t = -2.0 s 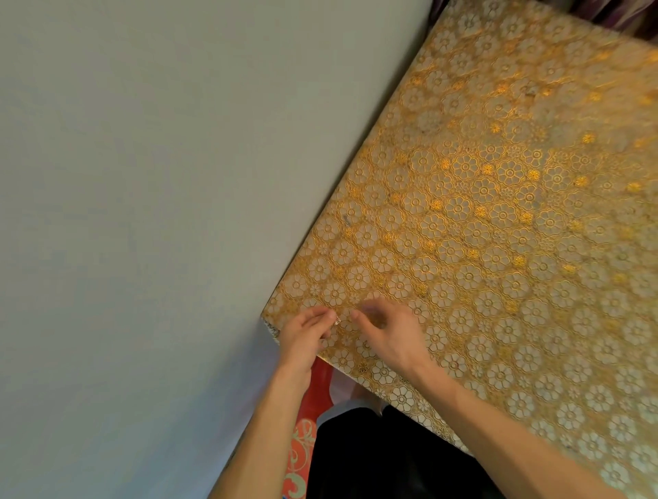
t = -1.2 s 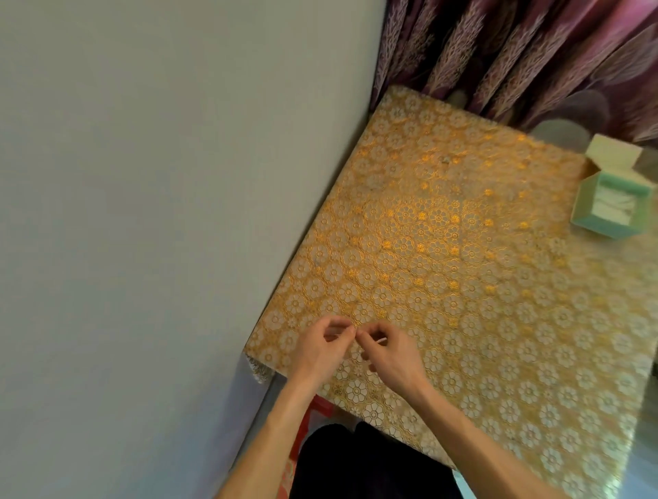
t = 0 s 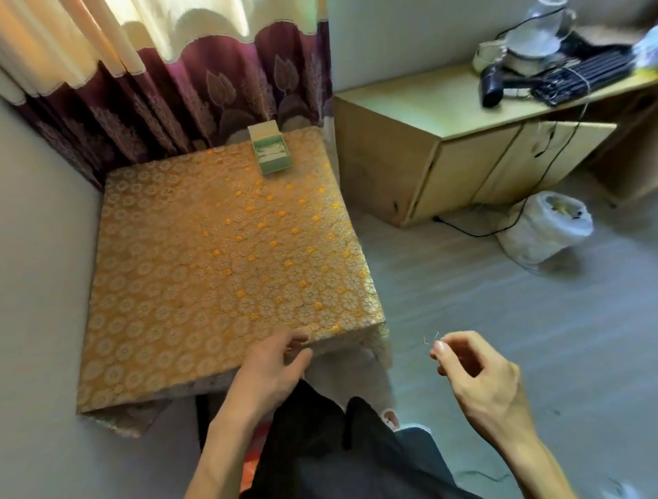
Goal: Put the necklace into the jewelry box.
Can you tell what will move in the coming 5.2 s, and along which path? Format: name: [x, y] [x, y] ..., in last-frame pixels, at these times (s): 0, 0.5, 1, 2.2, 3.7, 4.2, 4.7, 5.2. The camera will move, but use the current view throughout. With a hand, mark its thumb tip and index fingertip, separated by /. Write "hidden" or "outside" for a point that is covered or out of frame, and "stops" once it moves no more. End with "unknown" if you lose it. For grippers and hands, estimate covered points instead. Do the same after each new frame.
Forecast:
thin silver necklace: [431, 341] [528, 349] [538, 217] [407, 113] [280, 148] [278, 163] [287, 168] [280, 152]
left hand: [312, 347]/[311, 336] [426, 317]/[426, 309] [472, 217]/[469, 216] [380, 150]/[373, 154] [289, 167]/[279, 172] [283, 172]/[274, 169] [281, 183]/[282, 186] [265, 151]/[263, 152]
right hand: [436, 347]/[438, 354] [534, 356]/[536, 364] [565, 221]/[566, 227] [410, 93]/[415, 93] [277, 137]/[279, 136] [275, 154]/[277, 153] [279, 140]/[282, 140] [290, 132]/[291, 132]

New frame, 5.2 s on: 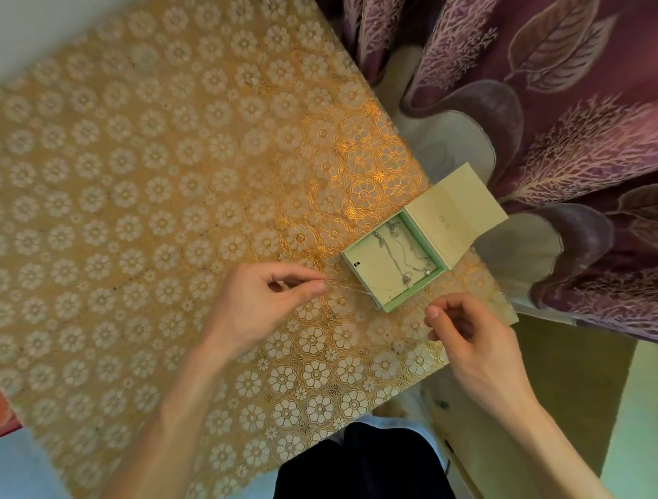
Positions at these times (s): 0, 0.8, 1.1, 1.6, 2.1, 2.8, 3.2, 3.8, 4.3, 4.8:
thin silver necklace: [370, 294] [383, 273] [371, 266] [379, 269] [379, 270] [393, 269] [393, 269] hidden hidden hidden
pale green jewelry box with flip lid: [394, 261] [394, 261] [394, 261] [394, 261] [394, 261] [395, 251] [398, 251] [410, 270] [396, 267] [389, 258]
left hand: [321, 289]/[324, 279] [372, 241]/[373, 237] [358, 234]/[359, 231] [363, 233]/[359, 243] [369, 260]/[371, 236] [426, 296]/[373, 211] [429, 303]/[379, 214] [422, 253]/[362, 202] [366, 281]/[332, 252] [341, 285]/[301, 259]
right hand: [430, 308]/[429, 313] [410, 293]/[407, 297] [393, 282]/[390, 288] [395, 281]/[394, 286] [394, 288]/[392, 275] [502, 204]/[507, 202] [497, 218]/[487, 218] [541, 270]/[529, 237] [405, 331]/[405, 286] [393, 299]/[419, 237]

